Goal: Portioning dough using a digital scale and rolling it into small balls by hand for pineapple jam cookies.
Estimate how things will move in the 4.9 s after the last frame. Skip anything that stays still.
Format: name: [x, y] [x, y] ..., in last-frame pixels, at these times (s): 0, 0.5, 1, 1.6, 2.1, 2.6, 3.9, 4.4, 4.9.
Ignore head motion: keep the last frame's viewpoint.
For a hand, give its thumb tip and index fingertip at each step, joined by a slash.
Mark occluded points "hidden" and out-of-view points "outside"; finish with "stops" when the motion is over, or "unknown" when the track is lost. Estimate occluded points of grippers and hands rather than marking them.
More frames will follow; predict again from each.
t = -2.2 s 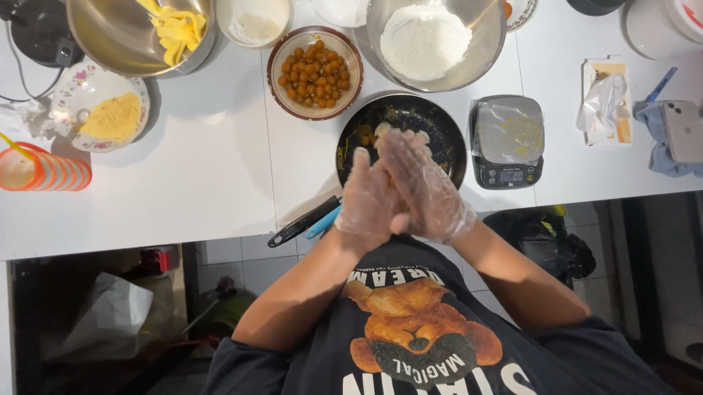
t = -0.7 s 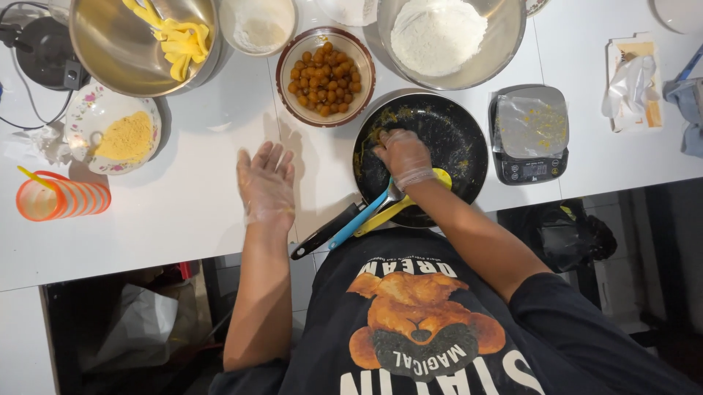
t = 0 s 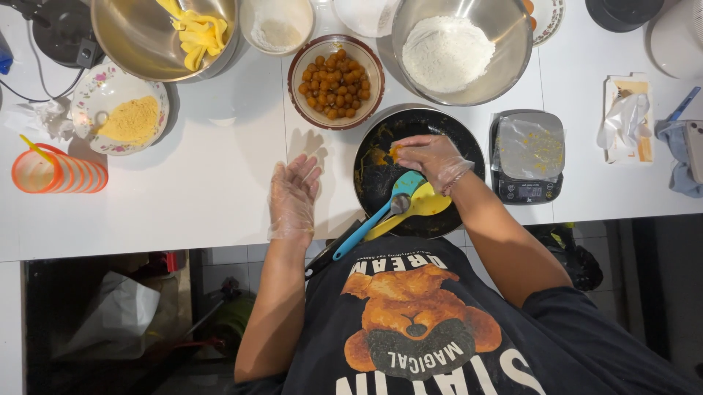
pineapple jam ball: [395, 153] [390, 168] [408, 158] [424, 173] [434, 184] [543, 164] [539, 152] stops
left hand: [278, 165]/[304, 155] [343, 152]/[380, 145] [374, 142]/[430, 129] [409, 164]/[474, 152] [414, 150]/[461, 140] [403, 154]/[421, 126] [298, 240]/[291, 226] [297, 231]/[288, 222] [295, 229]/[287, 220]
right hand: [396, 152]/[395, 142] [393, 165]/[396, 151] [407, 253]/[403, 170] [434, 298]/[409, 194] [523, 188]/[491, 170] [602, 155]/[555, 151] [414, 158]/[415, 133] [417, 151]/[402, 139] [545, 148]/[550, 141]

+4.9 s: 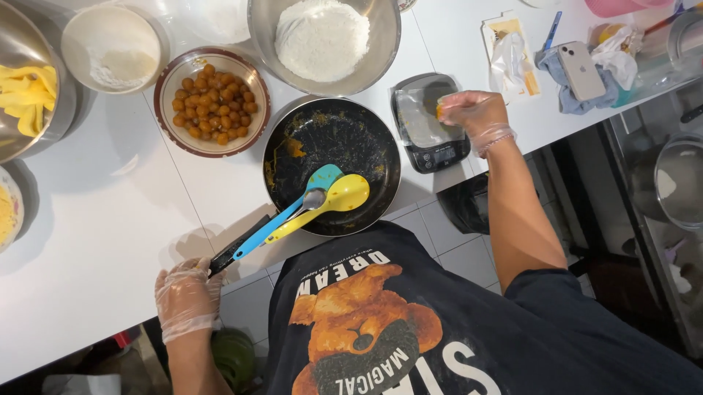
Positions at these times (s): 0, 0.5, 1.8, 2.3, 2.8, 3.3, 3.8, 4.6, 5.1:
pineapple jam ball: [440, 111] [441, 115] [440, 108] [461, 103] [391, 124] [316, 146] [235, 169] hidden hidden
pineapple jam ball: [294, 147] [294, 147] [294, 147] [294, 147] [294, 147] [294, 147] [294, 147] [287, 153] [277, 189]
left hand: [222, 269]/[212, 261] [227, 269]/[212, 260] [224, 289]/[101, 273] [229, 278]/[115, 256] [260, 177]/[320, 150] [229, 174]/[301, 140] [169, 163]/[220, 143] [72, 213]/[112, 204] [230, 171]/[273, 142]
right hand: [437, 113]/[440, 105] [444, 115]/[448, 116] [451, 112]/[440, 106] [463, 98]/[466, 98] [350, 202]/[331, 178] [314, 287]/[271, 195] [371, 138]/[344, 100] [292, 165]/[289, 163] [280, 204]/[276, 187]

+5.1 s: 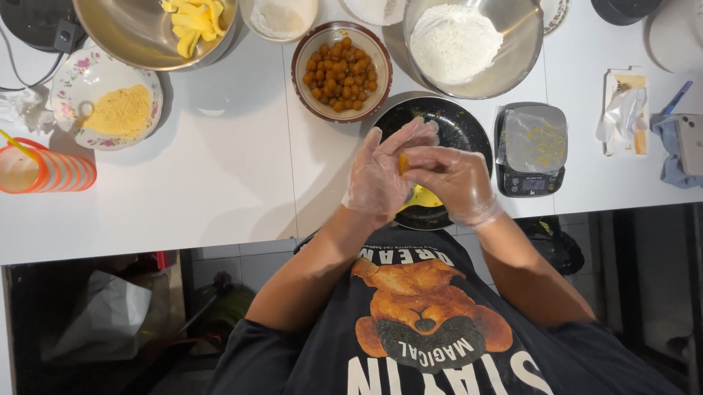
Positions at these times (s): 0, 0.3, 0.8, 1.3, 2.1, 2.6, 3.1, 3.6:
blue silicone spatula: [378, 203] [378, 203] [378, 203] [378, 203] [378, 203] [390, 196] [385, 185] [377, 169]
yellow plastic spoon: [416, 197] [416, 197] [416, 197] [416, 197] [416, 197] [415, 197] [413, 191] [442, 195]
pineapple jam ball: [403, 162] [427, 174] [473, 196] hidden hidden hidden hidden hidden
left hand: [373, 133]/[417, 120] [394, 126]/[447, 114] [415, 138]/[483, 127] [416, 154]/[465, 141] [300, 86]/[318, 98] [370, 233]/[346, 194] [350, 215]/[346, 204] [339, 208]/[329, 200]
right hand: [403, 176]/[405, 160] [417, 224]/[409, 169] [467, 265]/[466, 164] [484, 254]/[445, 177] [570, 240]/[532, 193] [385, 206]/[403, 222] [392, 198]/[398, 208] [436, 212]/[421, 216]

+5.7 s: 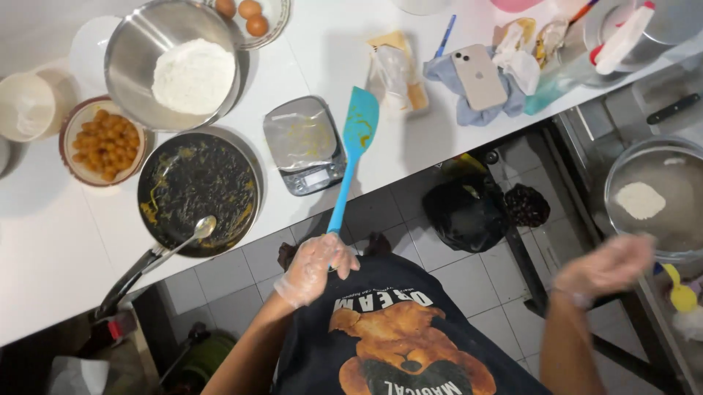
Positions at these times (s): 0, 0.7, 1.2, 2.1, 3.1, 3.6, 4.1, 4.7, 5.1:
black frying pan: [200, 193] [200, 193] [180, 184] [205, 185] [182, 190] [191, 189] [210, 186] [206, 188] [201, 184]
blue silicone spatula: [351, 165] [248, 168] [198, 161] [163, 197] [194, 209] [246, 152] [276, 187] [247, 240] [183, 246]
small metal spoon: [185, 241] [189, 224] [180, 223] [187, 218] [130, 255] [137, 259] [150, 263] [144, 271] [134, 275]
lump of pineapple jam: hidden hidden hidden [156, 187] [182, 203] [233, 154] [265, 199] [234, 232] [172, 223]
left hand: [334, 236]/[339, 266] [177, 250]/[163, 228] [176, 262]/[170, 259] [179, 247]/[172, 240] [103, 284]/[111, 284] [104, 287]/[116, 285] [122, 280]/[126, 285] [115, 288]/[118, 293] [108, 285]/[114, 290]
right hand: [621, 252]/[634, 247] [293, 198]/[279, 169] [238, 185]/[231, 157] [209, 208]/[199, 192] [245, 224]/[222, 201] [302, 156]/[264, 146] [310, 185]/[296, 178] [278, 254]/[269, 236] [208, 249]/[210, 238]

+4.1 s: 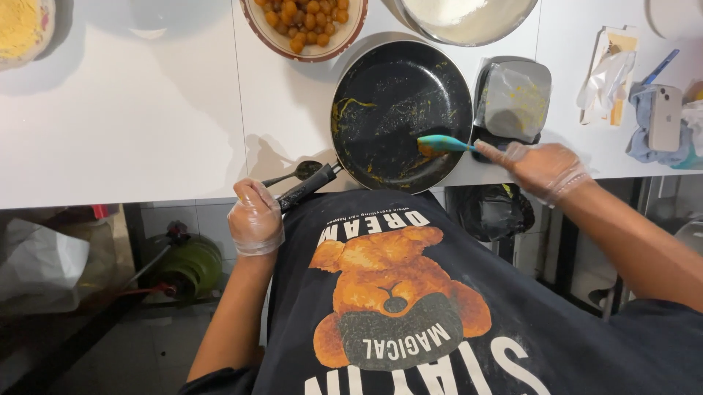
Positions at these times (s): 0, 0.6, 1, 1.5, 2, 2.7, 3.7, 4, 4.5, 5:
black frying pan: [402, 116] [402, 118] [396, 110] stops
blue silicone spatula: [464, 146] [395, 185] [375, 179] [426, 144] [368, 182] [355, 154] [422, 167] [436, 163] [434, 145] [437, 151]
small metal spoon: [291, 176] [300, 182] [302, 180] [298, 183] [301, 184] [293, 176] [213, 152] [344, 125] [321, 115] [321, 115]
lump of pineapple jam: [426, 149] [367, 168] [343, 142] [405, 116] [336, 148] [334, 126] [400, 123] [420, 113] [404, 97] [403, 104]
left hand: [253, 184]/[254, 191] [253, 194]/[252, 200] [250, 188]/[252, 196] [246, 189]/[248, 197] [246, 193]/[249, 199] [238, 198]/[241, 200] [143, 202]/[161, 196] [312, 119]/[309, 124] [416, 157]/[389, 71] [416, 122]/[414, 75]
right hand: [507, 161]/[479, 143] [423, 212]/[409, 188] [397, 191]/[384, 175] [444, 182]/[437, 151] [394, 196]/[374, 190] [375, 180]/[368, 158] [430, 187]/[425, 166] [441, 186]/[438, 162] [441, 179]/[435, 152] [452, 185]/[446, 162]

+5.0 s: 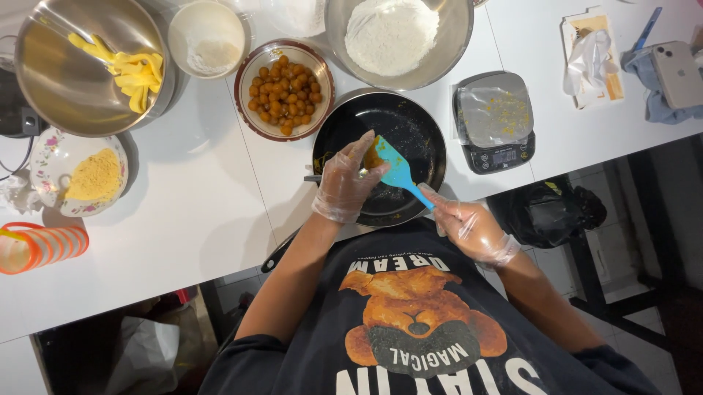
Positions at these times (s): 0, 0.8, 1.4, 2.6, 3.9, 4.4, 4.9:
blue silicone spatula: [411, 187] [392, 182] [444, 195] stops
lump of pineapple jam: [372, 156] [338, 165] [367, 188] [439, 169] [359, 182] [405, 174] hidden
left hand: [390, 166]/[372, 132] [331, 154]/[356, 149] [334, 183]/[348, 170] [439, 167]/[434, 160] [354, 180]/[353, 174] [395, 180]/[390, 165] [444, 170]/[433, 159]
right hand: [439, 211]/[426, 192] [403, 191]/[406, 170] [359, 198]/[365, 172] [440, 174]/[441, 165] [545, 101]/[537, 90] [486, 140]/[482, 120] [444, 169]/[445, 162]

